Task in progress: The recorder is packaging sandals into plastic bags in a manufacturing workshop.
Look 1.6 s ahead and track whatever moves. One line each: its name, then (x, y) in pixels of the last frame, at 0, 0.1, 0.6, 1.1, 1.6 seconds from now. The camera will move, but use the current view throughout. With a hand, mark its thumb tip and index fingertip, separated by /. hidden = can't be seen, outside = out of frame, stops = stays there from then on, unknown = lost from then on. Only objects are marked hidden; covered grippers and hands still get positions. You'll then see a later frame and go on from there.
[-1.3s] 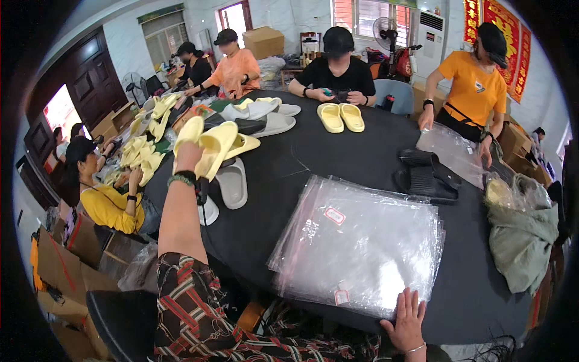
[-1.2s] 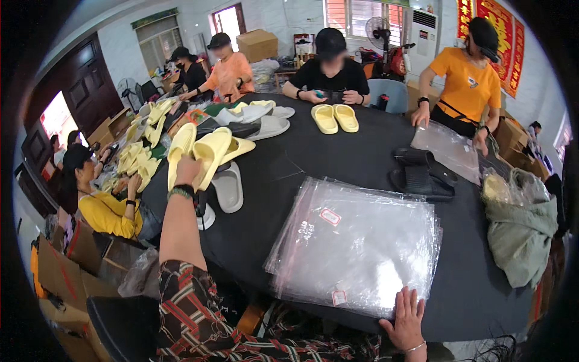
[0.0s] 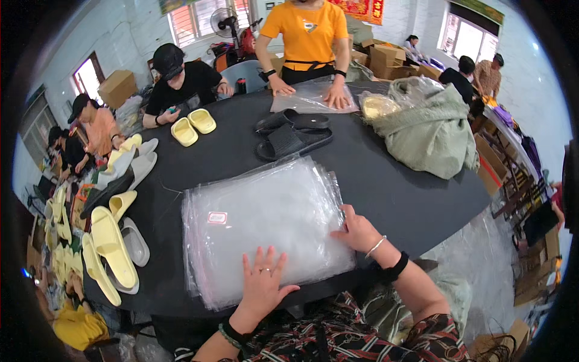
left hand: (294, 289)/(282, 257) (291, 289)/(278, 257) (304, 284)/(289, 251) stops
right hand: (334, 233)/(342, 210) (328, 239)/(334, 214) (347, 227)/(357, 207) (332, 216)/(343, 193) (327, 225)/(329, 212)

